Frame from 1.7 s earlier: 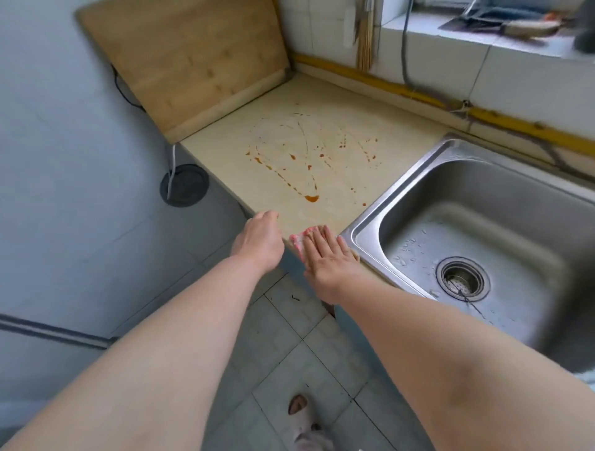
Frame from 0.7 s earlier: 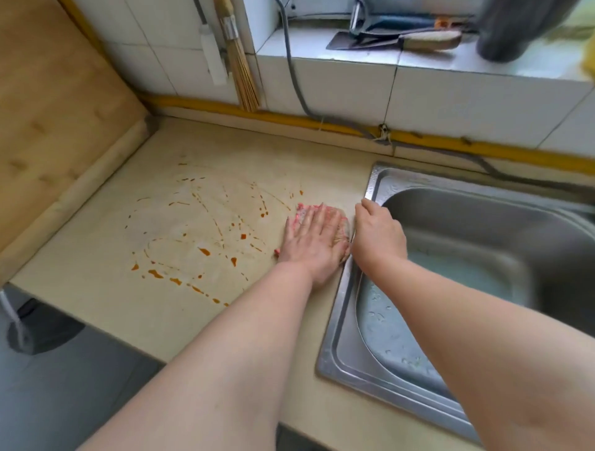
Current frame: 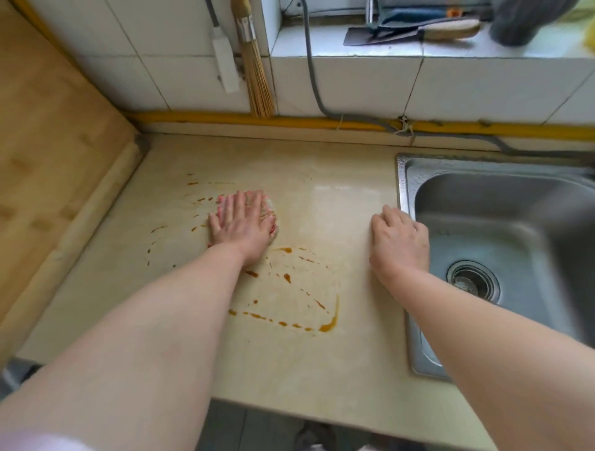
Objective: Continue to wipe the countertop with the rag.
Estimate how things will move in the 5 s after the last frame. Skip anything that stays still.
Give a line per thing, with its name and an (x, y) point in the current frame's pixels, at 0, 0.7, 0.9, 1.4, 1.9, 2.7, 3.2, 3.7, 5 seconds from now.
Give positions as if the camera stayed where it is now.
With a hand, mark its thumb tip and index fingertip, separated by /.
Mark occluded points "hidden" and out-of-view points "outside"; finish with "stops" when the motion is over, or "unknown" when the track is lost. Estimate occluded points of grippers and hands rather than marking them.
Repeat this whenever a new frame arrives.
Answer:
white rag with pink trim: (246, 214) (348, 247) (310, 259) (211, 288) (313, 318) (248, 337) (354, 341) (194, 318) (287, 179)
left hand: (270, 213)/(256, 187) (384, 263)/(367, 223) (342, 271)/(326, 233) (245, 286)/(215, 261) (353, 334)/(333, 290) (232, 317)/(225, 278) (376, 344)/(366, 297) (216, 309)/(186, 276) (298, 167)/(283, 142)
right hand: (388, 237)/(377, 222) (418, 279)/(401, 261) (395, 285)/(377, 263) (390, 292)/(365, 260) (392, 316)/(368, 294) (383, 318)/(359, 312) (404, 314)/(389, 302) (339, 296)/(323, 277) (342, 205)/(332, 188)

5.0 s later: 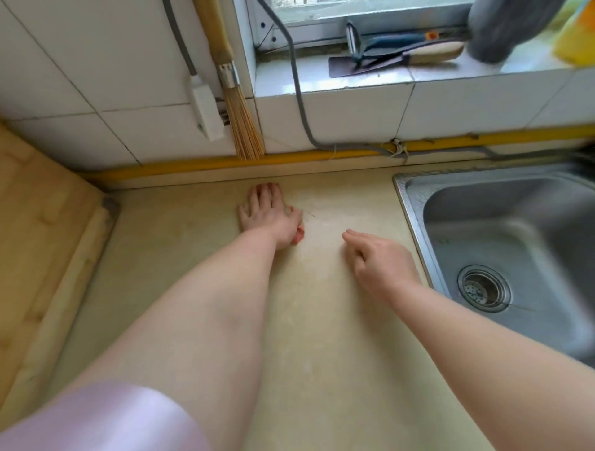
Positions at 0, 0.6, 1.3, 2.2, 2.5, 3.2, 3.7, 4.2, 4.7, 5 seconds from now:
white rag with pink trim: (284, 219) (328, 250) (227, 299) (229, 404) (160, 378) (229, 224) (363, 218) (418, 316) (394, 425) (249, 448)
left hand: (295, 206)/(272, 180) (343, 249)/(327, 214) (239, 288)/(205, 264) (251, 389)/(206, 358) (177, 362)/(124, 349) (238, 213)/(207, 196) (379, 212)/(372, 181) (442, 317)/(427, 270) (420, 437)/(393, 375) (271, 438)/(234, 391)
right hand: (357, 244)/(339, 226) (393, 277)/(377, 260) (414, 295)/(394, 281) (375, 343)/(345, 328) (327, 316)/(309, 311) (399, 246)/(382, 225) (444, 268)/(433, 246) (495, 321)/(476, 286) (452, 419)/(434, 394) (404, 419)/(369, 383)

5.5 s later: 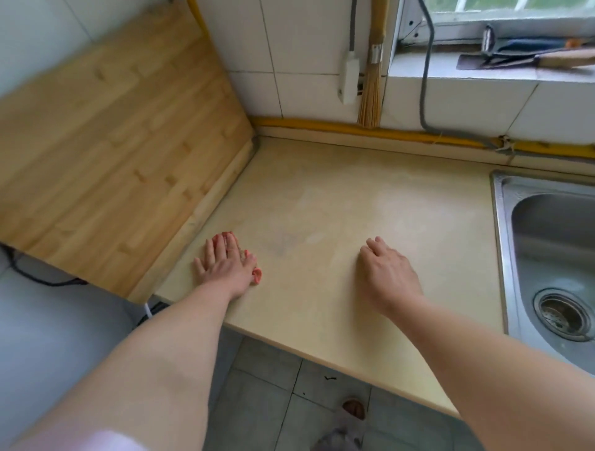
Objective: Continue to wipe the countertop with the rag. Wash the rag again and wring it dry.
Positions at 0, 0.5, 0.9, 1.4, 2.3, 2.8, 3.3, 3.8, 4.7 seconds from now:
white rag with pink trim: (239, 260) (344, 218) (438, 291) (523, 410) outside outside outside outside outside
left hand: (251, 252)/(227, 232) (359, 214)/(343, 186) (460, 295)/(450, 252) (555, 428)/(530, 357) outside outside outside outside outside
right hand: (379, 258)/(363, 245) (485, 270)/(469, 256) (565, 333)/(541, 304) outside outside outside outside outside outside

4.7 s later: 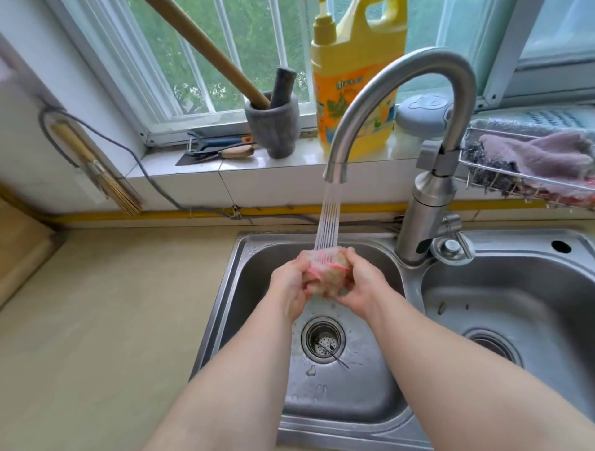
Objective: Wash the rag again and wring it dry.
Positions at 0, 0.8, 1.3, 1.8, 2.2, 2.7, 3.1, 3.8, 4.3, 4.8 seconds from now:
white rag with pink trim: (326, 271) (322, 281) (320, 288) (331, 280) (320, 267) (327, 284) (333, 268) (323, 286) (320, 281) (326, 277)
left hand: (309, 260)/(318, 265) (321, 260)/(328, 270) (296, 258)/(310, 272) (323, 266)/(315, 275) (294, 247)/(305, 258) (321, 260)/(326, 264) (337, 268)/(333, 292) (310, 266)/(314, 281) (303, 271)/(303, 269) (325, 291)/(327, 288)
right hand: (344, 248)/(331, 260) (327, 266)/(320, 274) (321, 269)/(313, 274) (342, 260)/(325, 266) (334, 268)/(333, 268) (340, 266)/(331, 273) (332, 260)/(325, 267) (314, 274)/(314, 285) (332, 263)/(324, 272) (329, 259)/(314, 262)

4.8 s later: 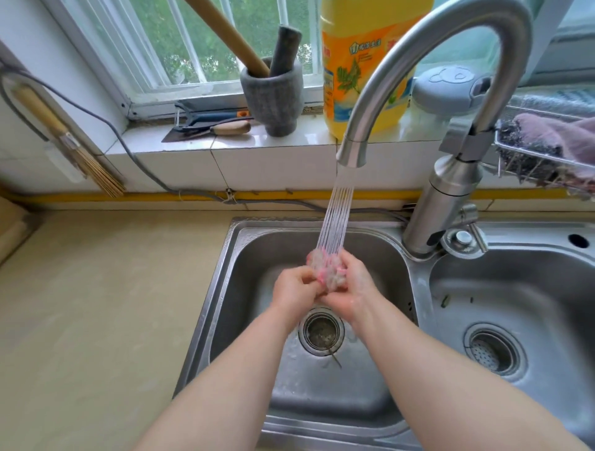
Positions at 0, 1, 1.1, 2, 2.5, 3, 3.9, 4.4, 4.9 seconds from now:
white rag with pink trim: (328, 270) (324, 283) (318, 282) (330, 291) (329, 282) (340, 282) (337, 293) (392, 278) (376, 277)
metal faucet lever: (476, 232) (476, 232) (476, 232) (476, 232) (476, 232) (476, 232) (476, 232) (488, 222) (498, 212)
left hand: (326, 285)/(329, 281) (321, 270)/(312, 284) (302, 254)/(304, 272) (314, 270)/(323, 286) (308, 260)/(309, 276) (344, 296)/(333, 290) (326, 283)/(340, 285) (381, 260)/(393, 268) (364, 258)/(382, 269)
right hand: (332, 250)/(316, 253) (325, 266)/(322, 274) (333, 281)/(332, 272) (327, 275)/(325, 280) (337, 271)/(338, 281) (355, 273)/(351, 257) (387, 289)/(380, 269) (496, 232)/(486, 229) (500, 199)/(501, 203)

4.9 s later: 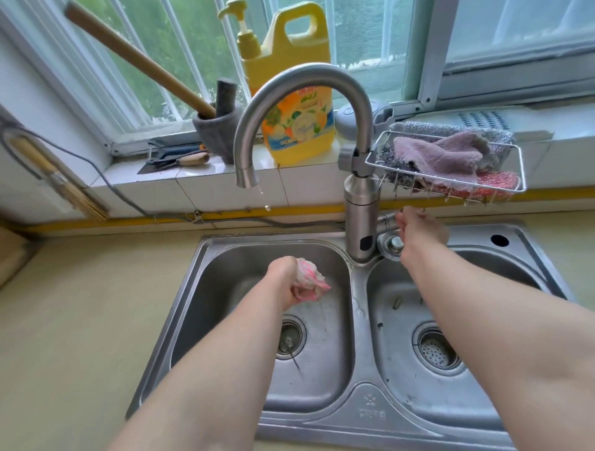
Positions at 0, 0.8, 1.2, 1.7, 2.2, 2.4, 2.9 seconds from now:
white rag with pink trim: (310, 280) (295, 291) (285, 289) (269, 281) (257, 267) (213, 276) (272, 193)
metal faucet lever: (398, 219) (383, 227) (383, 227) (383, 227) (383, 227) (383, 227) hidden
left hand: (301, 264)/(313, 272) (235, 275)/(253, 274) (236, 284)/(249, 286) (260, 271)/(258, 277) (233, 180)/(231, 188) (259, 176)/(239, 182) (195, 54)/(177, 77)
right hand: (404, 207)/(402, 211) (291, 277)/(293, 267) (297, 261)/(282, 269) (288, 245)/(261, 254) (305, 271)/(325, 227) (200, 242)/(253, 222) (345, 160)/(354, 159)

